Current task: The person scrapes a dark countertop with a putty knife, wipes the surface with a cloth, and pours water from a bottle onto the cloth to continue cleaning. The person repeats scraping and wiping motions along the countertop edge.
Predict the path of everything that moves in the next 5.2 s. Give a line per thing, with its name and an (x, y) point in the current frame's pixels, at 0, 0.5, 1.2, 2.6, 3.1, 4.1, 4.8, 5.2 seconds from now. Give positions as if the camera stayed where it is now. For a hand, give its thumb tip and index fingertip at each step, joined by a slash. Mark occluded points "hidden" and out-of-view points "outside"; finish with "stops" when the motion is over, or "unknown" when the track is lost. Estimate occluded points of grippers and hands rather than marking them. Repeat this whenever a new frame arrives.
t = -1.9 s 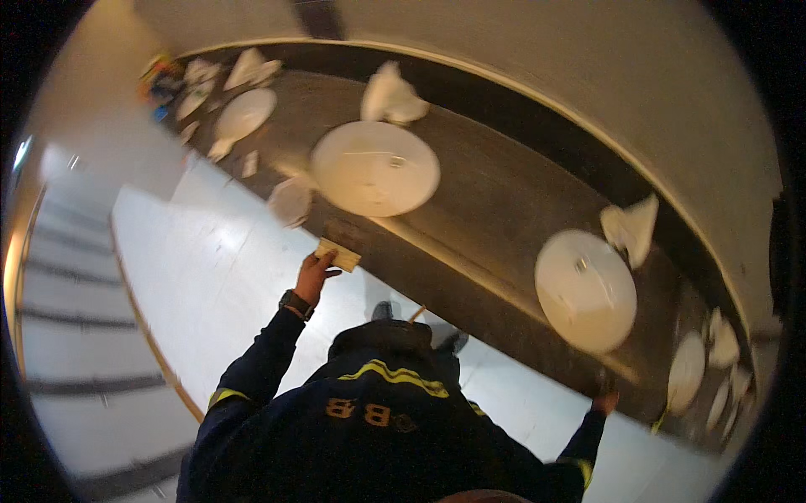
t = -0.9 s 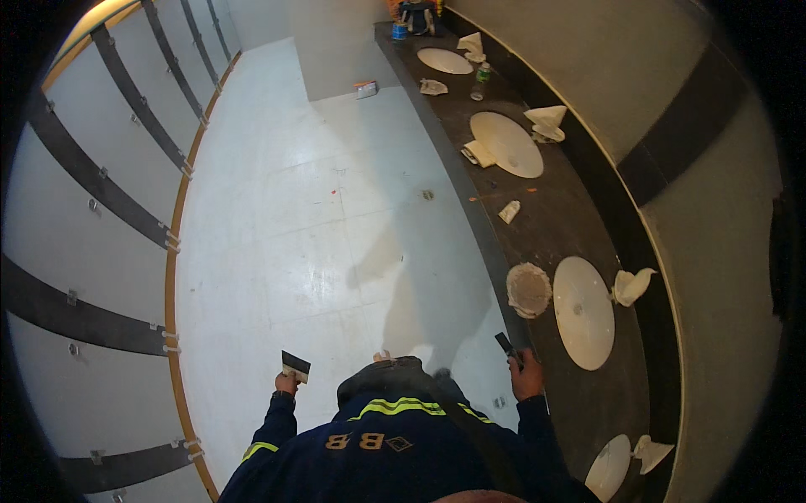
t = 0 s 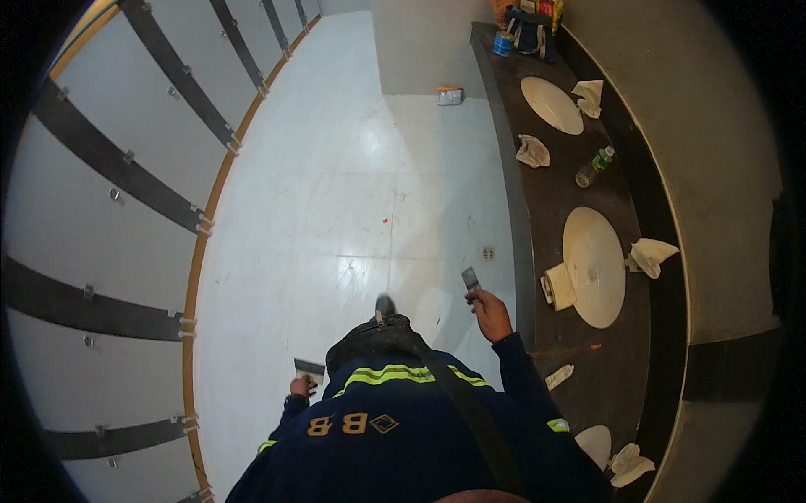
wide scraper with wooden handle: (309, 372) (287, 227) (457, 47) (508, 83) (517, 83) (512, 42) (468, 20) (466, 21)
narrow metal putty knife: (472, 284) (404, 161) hidden (515, 88) (524, 87) hidden (503, 49) (502, 55)
round metal can lid: (504, 34) (504, 34) (504, 34) (503, 42) (505, 40) (488, 26) stops
left hand: (306, 374)/(307, 376) (290, 236)/(288, 238) (441, 51)/(440, 51) (500, 53)/(512, 47) (506, 47)/(512, 47) (484, 31)/(486, 37) (461, 17)/(464, 17) (461, 17)/(464, 20)
right hand: (475, 302)/(467, 297) (397, 173)/(399, 174) (456, 60)/(454, 62) (506, 84)/(506, 90) (516, 83)/(514, 90) (513, 42)/(512, 47) (507, 47)/(509, 51) (502, 54)/(505, 58)

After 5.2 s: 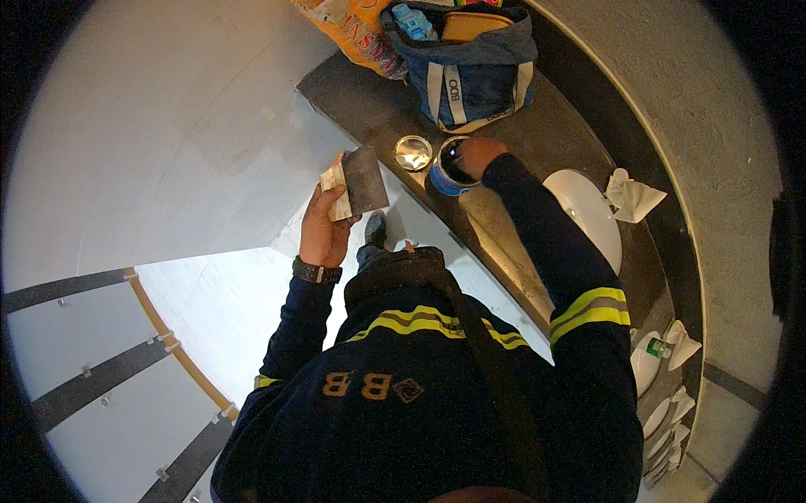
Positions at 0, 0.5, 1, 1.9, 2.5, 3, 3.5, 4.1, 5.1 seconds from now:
wide scraper with wooden handle: (355, 184) (398, 170) (461, 159) (478, 130) (486, 124) (498, 89) (506, 101) (518, 131) (433, 113)
narrow metal putty knife: (458, 156) (500, 146) (524, 163) (593, 174) (568, 130) (589, 148) (576, 118) (587, 123) (497, 232)
left hand: (335, 187)/(342, 173) (383, 171)/(389, 159) (447, 161)/(454, 142) (466, 135)/(472, 112) (468, 100)/(487, 109) (479, 76)/(490, 84) (489, 109)/(495, 106) (500, 108)/(514, 116) (421, 84)/(436, 91)
right hand: (462, 160)/(466, 157) (517, 155)/(510, 147) (529, 191)/(518, 156) (570, 204)/(569, 181) (532, 181)/(546, 155) (563, 198)/(563, 181) (558, 174)/(542, 170) (547, 193)/(563, 160) (492, 236)/(495, 238)

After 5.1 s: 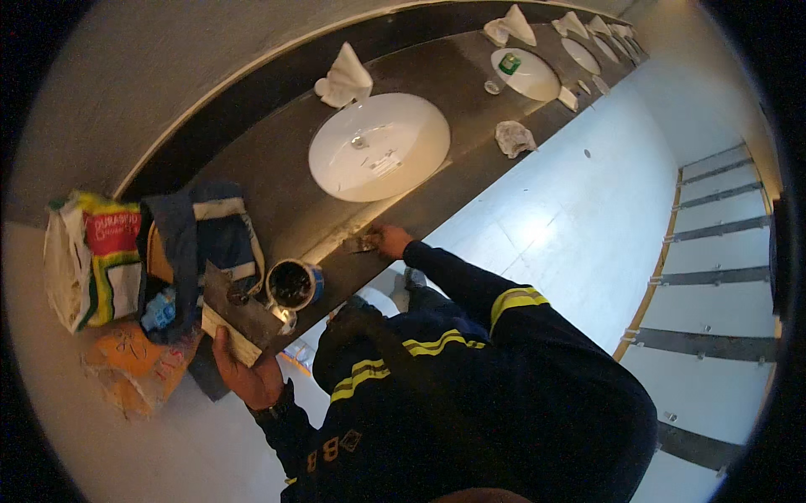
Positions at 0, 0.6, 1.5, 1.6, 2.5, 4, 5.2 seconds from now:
wide scraper with wooden handle: (239, 318) (381, 193) (506, 112) (510, 108) (586, 83) (599, 74) (595, 72)
narrow metal putty knife: (361, 243) (398, 214) stops
small white squeeze tube: (584, 87) (584, 87) (584, 87) (584, 87) (574, 76) (608, 54) (594, 57)
left hand: (213, 332)/(219, 308) (368, 190)/(357, 183) (512, 106)/(493, 106) (517, 103)/(498, 103) (590, 80)/(577, 77) (600, 70)/(589, 69) (597, 70)/(585, 68)
right hand: (366, 239)/(370, 233) (505, 159)/(504, 156) (587, 109)/(587, 107) (587, 106)/(587, 104) (570, 69)/(565, 67) (607, 60)/(603, 52) (597, 65)/(594, 59)

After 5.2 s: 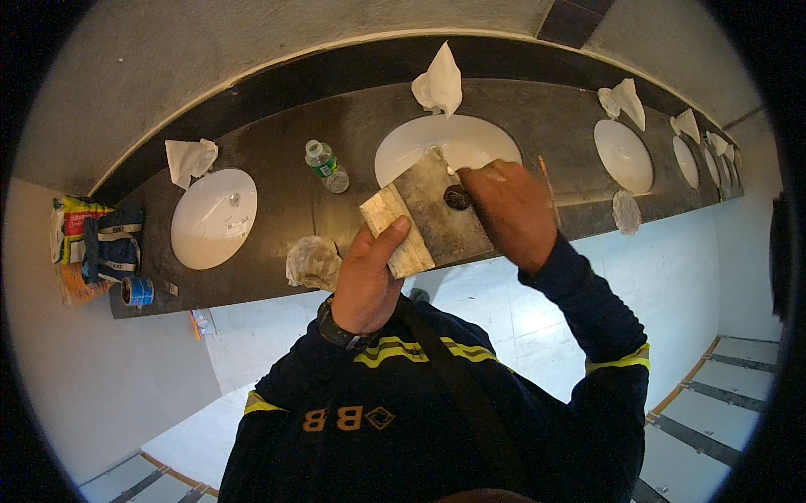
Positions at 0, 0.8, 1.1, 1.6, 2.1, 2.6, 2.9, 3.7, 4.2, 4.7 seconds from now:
wide scraper with wooden handle: (424, 216) (297, 235) (246, 248) (151, 329) (134, 326) (119, 300) (123, 305) (231, 404) (259, 436) (255, 422)
narrow metal putty knife: (171, 288) (171, 288) (171, 288) (171, 288) (190, 266) (108, 290) (96, 327) (194, 482) outside outside
small white squeeze tube: (463, 174) (562, 199) (555, 203) stops
left hand: (398, 218)/(409, 199) (274, 252)/(278, 229) (230, 262)/(237, 242) (149, 342)/(148, 329) (132, 338)/(132, 330) (119, 310)/(120, 302) (124, 318)/(124, 304) (212, 404)/(227, 388) (242, 436)/(250, 418) (241, 424)/(249, 407)
right hand: (471, 194)/(468, 178) (558, 198)/(571, 195) (455, 207)/(460, 193) (212, 263)/(219, 245) (211, 265)/(210, 248) (153, 265)/(158, 260) (143, 307)/(147, 301) (263, 431)/(246, 422) (321, 486)/(298, 484) (295, 474)/(272, 468)

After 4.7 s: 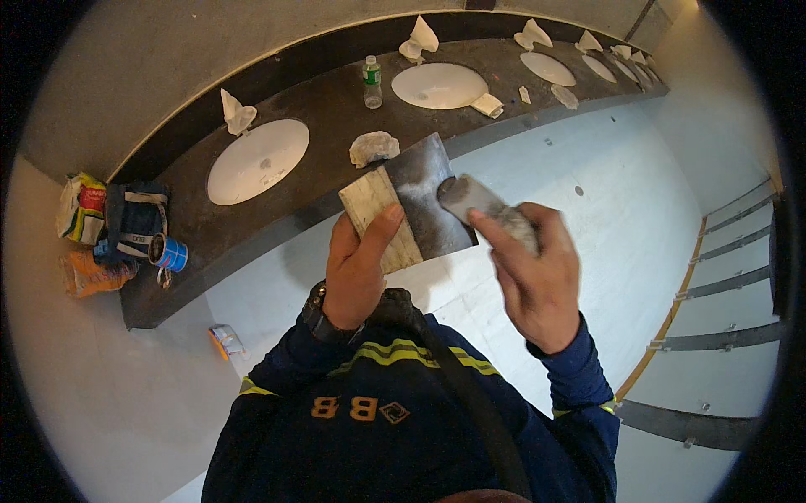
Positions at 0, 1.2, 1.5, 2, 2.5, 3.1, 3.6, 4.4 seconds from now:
wide scraper with wooden handle: (409, 204) (392, 187) (397, 193) (402, 194) (398, 190) (401, 207) (387, 208) (391, 201)
narrow metal putty knife: (487, 213) (494, 181) (473, 194) (452, 202) (434, 196) (428, 201) (475, 184) (421, 181)
left hand: (389, 211)/(391, 193) (370, 198)/(374, 182) (391, 210)/(398, 207) (390, 218)/(393, 188) (398, 218)/(397, 181) (378, 216)/(391, 194) (362, 209)/(373, 194) (370, 204)/(381, 193)
right hand: (498, 257)/(479, 217) (520, 204)/(508, 186) (496, 212)/(488, 206) (475, 217)/(465, 213) (464, 203)/(448, 203) (465, 238)/(450, 206) (510, 226)/(488, 192) (485, 222)/(460, 191)

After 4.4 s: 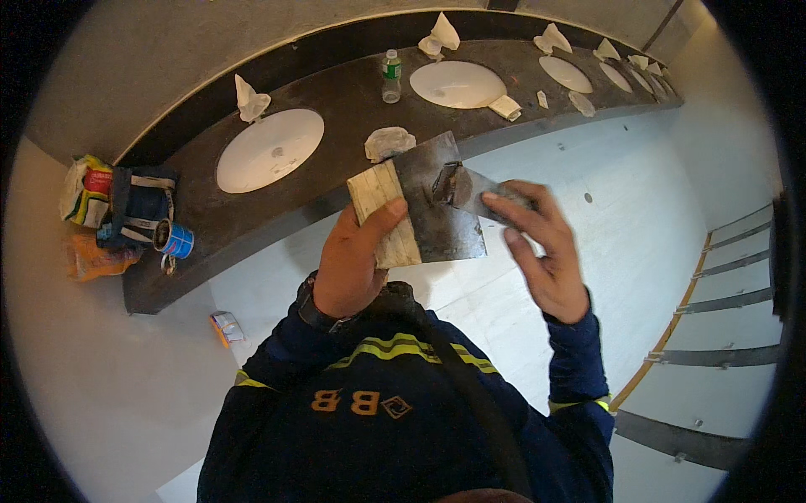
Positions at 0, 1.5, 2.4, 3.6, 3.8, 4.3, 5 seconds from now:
wide scraper with wooden handle: (417, 202) (424, 231) (421, 216) (387, 189) (371, 191) (399, 194) (478, 119)
narrow metal putty knife: (485, 197) (512, 216) (508, 213) (484, 179) (461, 164) (459, 214) (486, 132)
left hand: (396, 205)/(406, 193) (420, 249)/(415, 224) (406, 211)/(411, 200) (369, 180)/(379, 179) (357, 188)/(367, 184) (379, 200)/(383, 197) (418, 159)/(407, 137)
right hand: (512, 230)/(490, 197) (531, 234)/(518, 214) (528, 249)/(515, 215) (501, 210)/(489, 177) (476, 196)/(467, 158) (465, 221)/(452, 214) (488, 137)/(481, 138)

